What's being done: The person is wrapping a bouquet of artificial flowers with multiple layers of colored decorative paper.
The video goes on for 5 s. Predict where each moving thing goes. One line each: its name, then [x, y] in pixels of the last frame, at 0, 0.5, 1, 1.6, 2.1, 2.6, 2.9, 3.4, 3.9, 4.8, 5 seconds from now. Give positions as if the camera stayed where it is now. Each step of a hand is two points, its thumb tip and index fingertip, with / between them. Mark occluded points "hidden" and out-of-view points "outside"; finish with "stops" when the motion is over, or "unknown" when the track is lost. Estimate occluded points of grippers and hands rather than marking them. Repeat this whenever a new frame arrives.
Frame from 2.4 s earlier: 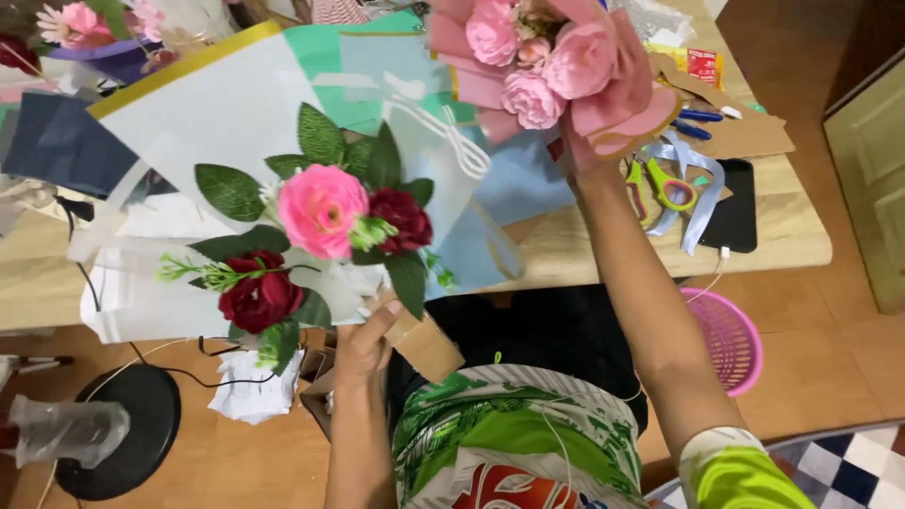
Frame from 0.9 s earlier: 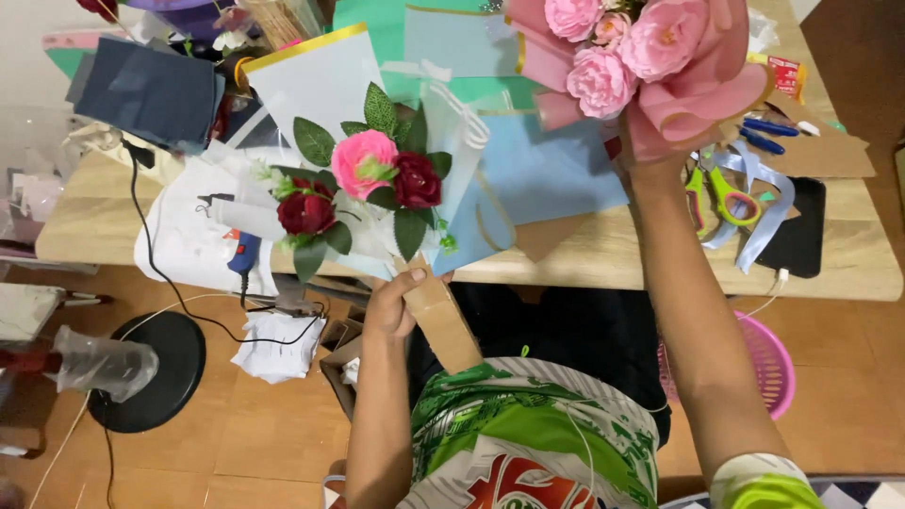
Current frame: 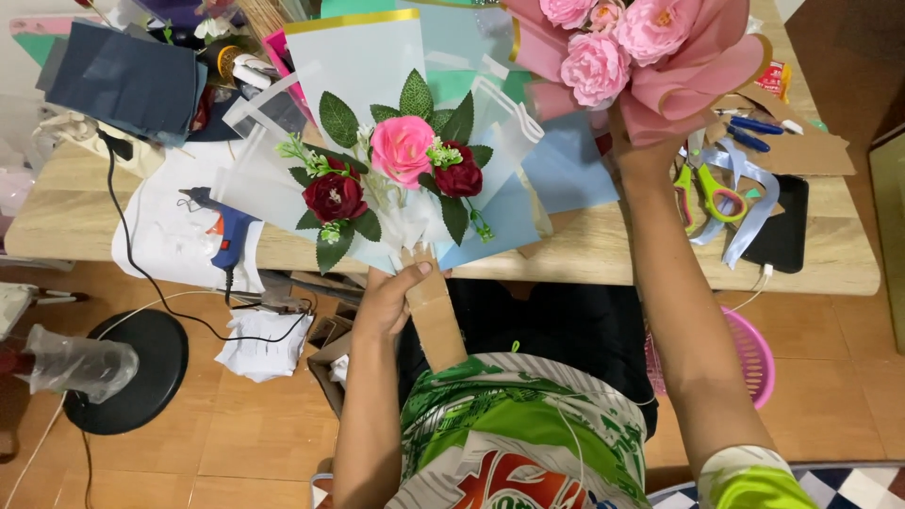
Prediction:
rose bouquet in white and blue wrap with cardboard handle: [393, 181] [420, 171] [447, 160] [448, 157] [483, 173] [491, 205] [423, 197] [394, 176] [383, 178] [326, 226] [318, 243]
pink flower bouquet in pink wrap: [636, 57] [644, 62] [643, 50] [658, 42] [706, 76] [706, 72] [705, 68] [694, 77] [689, 84] [624, 66] [595, 61]
left hand: [433, 270]/[412, 222] [443, 273]/[420, 220] [386, 261]/[345, 205] [349, 248]/[321, 211] [410, 250]/[355, 214] [468, 278]/[427, 212] [464, 277]/[445, 232] [453, 280]/[415, 227] [449, 282]/[426, 236] [379, 288]/[404, 224] [380, 261]/[417, 244]
right hand: [632, 91]/[644, 70] [616, 86]/[633, 66] [606, 83]/[628, 61] [609, 83]/[637, 61] [647, 84]/[682, 79] [647, 80]/[684, 67] [641, 81]/[682, 68] [642, 77]/[690, 67] [652, 83]/[702, 64] [630, 43]/[647, 30] [601, 54]/[633, 32]

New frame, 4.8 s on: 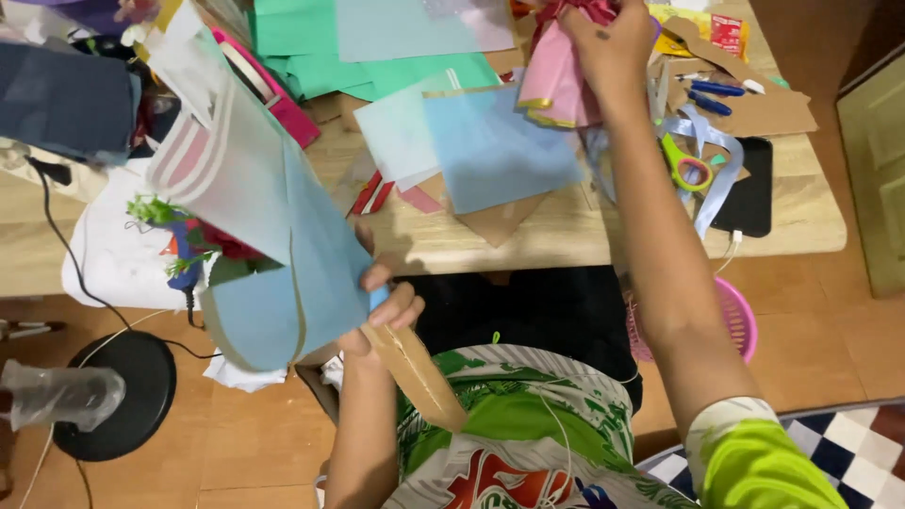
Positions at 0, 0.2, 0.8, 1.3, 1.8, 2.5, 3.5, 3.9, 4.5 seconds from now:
rose bouquet in white and blue wrap with cardboard handle: [269, 233] [258, 251] [333, 178] [344, 180] [352, 179] [357, 180] [423, 192] [365, 188] [369, 187]
pink flower bouquet in pink wrap: [568, 35] [540, 32] [568, 44] stops
left hand: [332, 292]/[354, 223] [333, 263]/[366, 243] [412, 258]/[381, 216] [423, 261]/[387, 212] [423, 261]/[388, 213] [424, 263]/[393, 217] [444, 274]/[431, 244] [428, 265]/[422, 245] [430, 278]/[426, 260]
right hand: [574, 10]/outside [548, 24]/outside [542, 193]/[581, 135] [456, 232]/[472, 175] [467, 220]/[478, 169] [520, 195]/[527, 139] [528, 119]/[520, 89] [552, 177]/[581, 98] [536, 191]/[521, 195]

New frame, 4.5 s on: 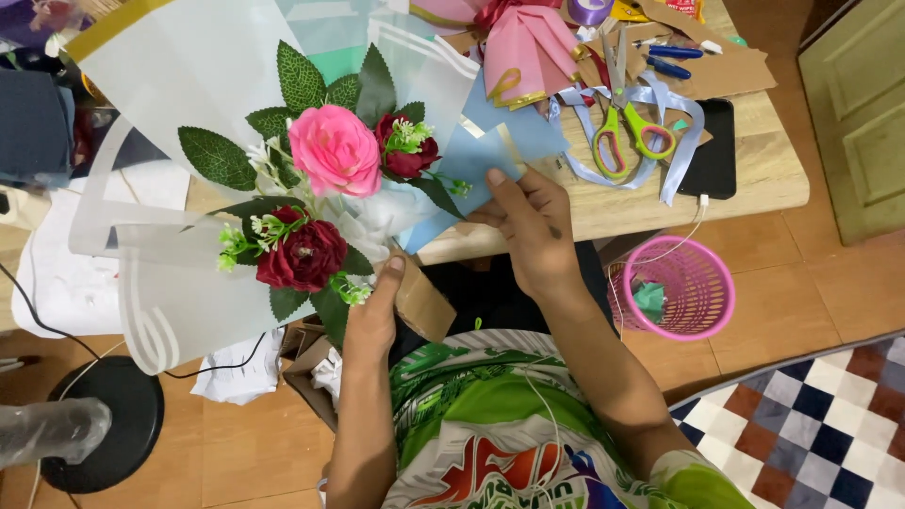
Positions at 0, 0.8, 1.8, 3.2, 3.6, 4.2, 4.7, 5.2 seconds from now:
rose bouquet in white and blue wrap with cardboard handle: [322, 191] [300, 185] [361, 59] [358, 82] stops
light blue paper sheet with gold edge: [516, 127] [516, 127] [513, 182] [478, 281] [495, 292] [472, 246] [460, 261] [469, 257]
left hand: [401, 276]/[397, 259] [402, 261]/[362, 218] [376, 141]/[334, 117] [406, 277]/[411, 272] [403, 282]/[413, 297] [422, 241]/[416, 255] [420, 256]/[437, 255] [464, 266]/[449, 243]
right hand: [498, 177]/[484, 183] [448, 212]/[453, 205] [551, 194]/[545, 152] [539, 243]/[528, 212] [559, 234]/[557, 248] [524, 240]/[527, 255] [470, 282]/[473, 239] [483, 265]/[481, 251]

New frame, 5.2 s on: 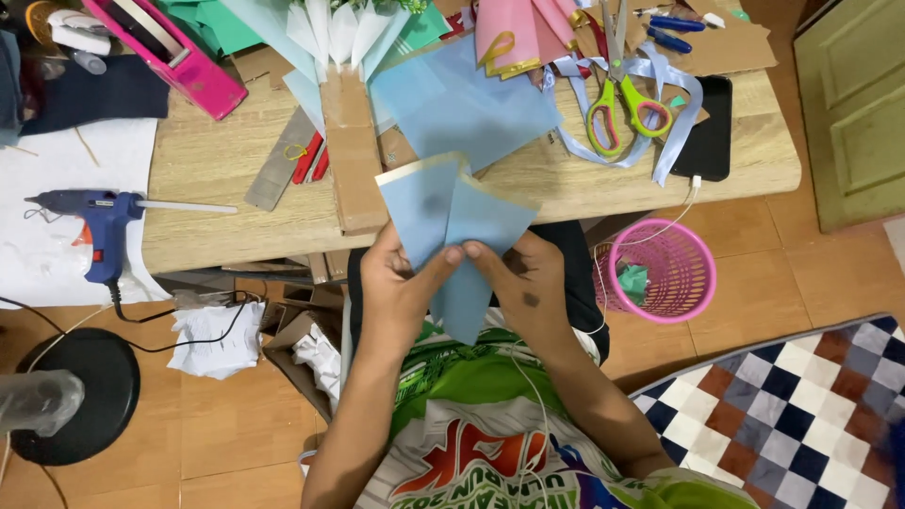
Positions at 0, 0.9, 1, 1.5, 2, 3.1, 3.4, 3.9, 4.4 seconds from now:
light blue paper sheet with gold edge: [457, 238] [455, 226] [448, 231] [456, 236] [457, 241] [452, 250] [402, 223] [428, 221] [432, 231]
left hand: [451, 247]/[435, 221] [397, 225]/[413, 242] [402, 233]/[421, 234] [426, 222]/[453, 218] [473, 258]/[469, 250] [467, 258]/[458, 252] [395, 242]/[409, 259] [411, 234]/[408, 239] [389, 217]/[382, 257]
right hand: [470, 245]/[469, 231] [511, 211]/[510, 242] [480, 226]/[485, 245] [471, 215]/[464, 214] [464, 235]/[494, 188] [486, 231]/[489, 235] [545, 202]/[539, 209] [447, 262]/[451, 266] [492, 243]/[492, 265]

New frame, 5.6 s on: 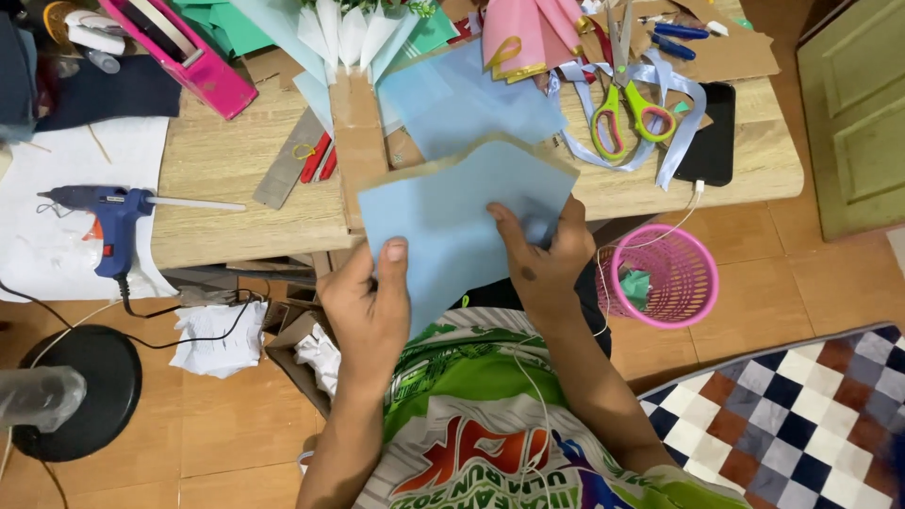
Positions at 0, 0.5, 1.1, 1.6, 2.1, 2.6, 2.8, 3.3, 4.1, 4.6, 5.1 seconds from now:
light blue paper sheet with gold edge: [460, 226] [469, 218] [451, 231] [448, 235] [442, 246] [476, 220] [467, 221] [461, 220] [462, 248] [456, 256] [476, 268]
left hand: [395, 240]/[403, 285] [444, 243]/[437, 295] [444, 246]/[447, 240] [441, 236]/[423, 233] [429, 224]/[411, 240] [457, 244]/[444, 210] [467, 247]/[441, 212] [465, 240]/[461, 234] [448, 257]/[475, 255] [396, 235]/[433, 265] [444, 238]/[439, 223]
right hand: [494, 197]/[535, 213] [498, 217]/[476, 195] [464, 243]/[448, 217] [459, 242]/[440, 229] [451, 244]/[435, 243] [487, 220]/[476, 205] [481, 224]/[484, 197] [487, 214]/[502, 201] [485, 235]/[493, 216] [487, 239]/[483, 235] [495, 245]/[500, 241]

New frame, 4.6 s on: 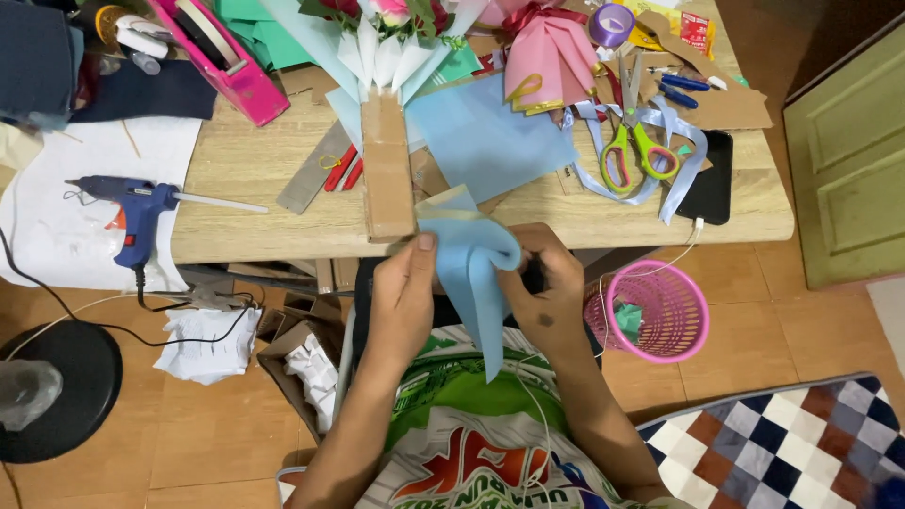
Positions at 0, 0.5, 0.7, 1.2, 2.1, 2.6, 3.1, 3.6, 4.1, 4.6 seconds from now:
light blue paper sheet with gold edge: [471, 269] [490, 281] [494, 284] [485, 272] [477, 245] [484, 233] [453, 236] [439, 241] [440, 248] [423, 236]
left hand: [415, 245]/[446, 277] [462, 250]/[458, 236] [445, 242]/[436, 247] [434, 253]/[473, 240] [459, 254]/[416, 223] [460, 251]/[410, 209] [440, 254]/[435, 224] [473, 272]/[440, 237] [467, 279]/[431, 236] [447, 277]/[422, 252]
right hand: [503, 255]/[500, 250] [510, 261]/[514, 257] [520, 262]/[526, 260] [520, 251]/[528, 232] [553, 253]/[526, 210] [492, 263]/[516, 221] [483, 308]/[458, 275] [470, 262]/[471, 253] [476, 253]/[474, 257] [482, 265]/[481, 268]

